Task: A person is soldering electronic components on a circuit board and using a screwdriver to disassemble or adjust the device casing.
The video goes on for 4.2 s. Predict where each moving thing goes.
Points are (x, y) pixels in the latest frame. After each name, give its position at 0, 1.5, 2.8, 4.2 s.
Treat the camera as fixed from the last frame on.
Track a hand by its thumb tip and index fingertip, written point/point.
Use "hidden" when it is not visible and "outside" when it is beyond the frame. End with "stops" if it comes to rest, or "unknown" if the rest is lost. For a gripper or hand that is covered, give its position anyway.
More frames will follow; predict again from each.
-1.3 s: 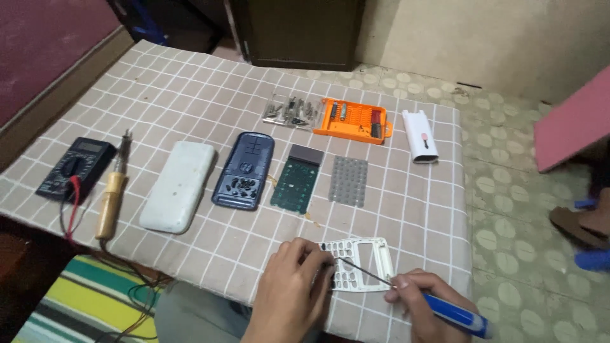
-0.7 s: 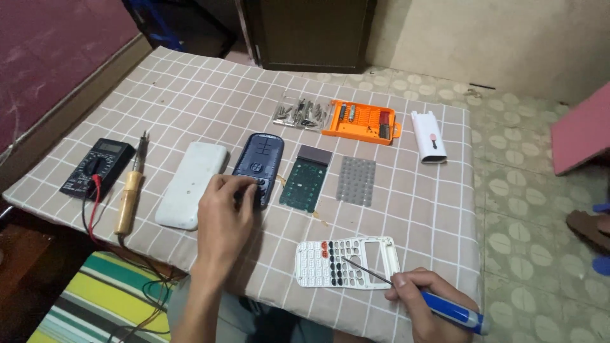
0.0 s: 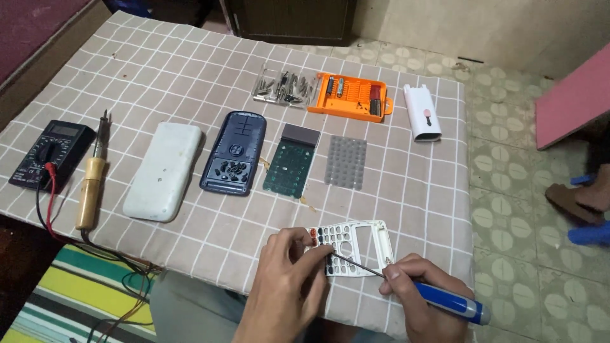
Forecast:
blue-handled screwdriver: (423, 292) (428, 294) (431, 293) (434, 304)
left hand: (320, 268)/(329, 244) (324, 272)/(330, 248) (253, 198)/(252, 192) (330, 276)/(327, 264)
right hand: (388, 265)/(382, 278) (394, 267)/(386, 279) (402, 269)/(392, 280) (398, 282)/(395, 299)

